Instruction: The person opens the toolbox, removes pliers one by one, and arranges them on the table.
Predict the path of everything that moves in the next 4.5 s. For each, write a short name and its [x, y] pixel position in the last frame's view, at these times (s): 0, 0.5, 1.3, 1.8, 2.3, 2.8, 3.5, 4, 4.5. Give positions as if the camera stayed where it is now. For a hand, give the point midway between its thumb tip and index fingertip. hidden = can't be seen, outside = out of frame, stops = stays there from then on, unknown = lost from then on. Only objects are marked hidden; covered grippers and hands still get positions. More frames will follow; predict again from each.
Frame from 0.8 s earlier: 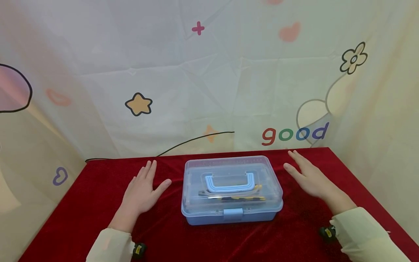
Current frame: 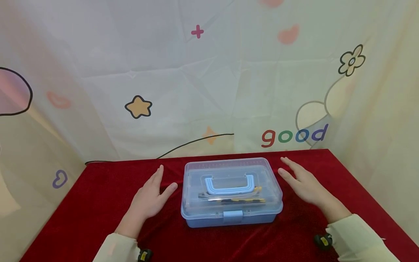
right hand: [277, 163] [275, 165] [271, 168] [269, 169] [264, 173] [255, 182] [241, 198] [236, 210] [234, 218]

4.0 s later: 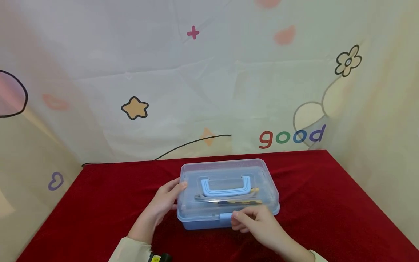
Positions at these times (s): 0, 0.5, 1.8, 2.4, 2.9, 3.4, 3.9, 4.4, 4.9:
right hand: [233, 212] [231, 220] [230, 215] [230, 215] [232, 213] [233, 214] [235, 211] [235, 223] [231, 233]

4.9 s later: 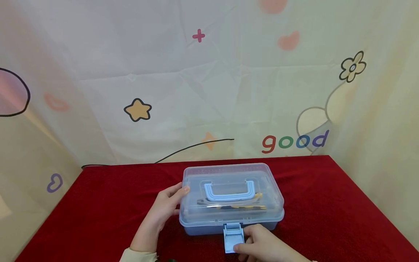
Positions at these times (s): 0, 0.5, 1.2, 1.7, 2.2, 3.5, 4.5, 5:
left hand: [191, 180] [191, 180] [190, 179] [187, 176] [193, 178] [199, 186] [200, 194] [197, 193]
right hand: [234, 239] [239, 241] [244, 225] [263, 198] [274, 181] [265, 183] [264, 190] [265, 192]

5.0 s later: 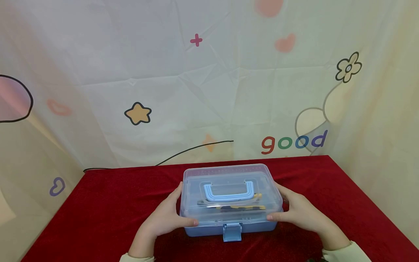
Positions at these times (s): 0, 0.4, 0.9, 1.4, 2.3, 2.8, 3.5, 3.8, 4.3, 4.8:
left hand: [197, 194] [196, 190] [195, 187] [195, 185] [191, 185] [191, 182] [190, 176] [191, 173] [189, 168] [190, 163]
right hand: [264, 192] [267, 190] [268, 188] [268, 189] [271, 185] [271, 181] [271, 175] [271, 173] [270, 166] [270, 161]

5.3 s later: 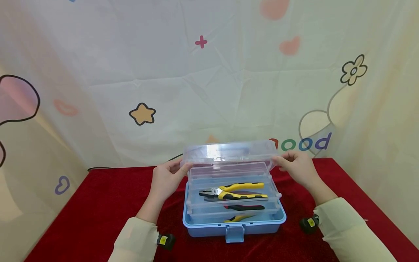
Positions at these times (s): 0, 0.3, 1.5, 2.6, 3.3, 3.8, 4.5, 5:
right hand: [272, 157] [272, 154] [268, 145] [269, 146] [268, 147] [267, 148] [265, 150] [264, 151]

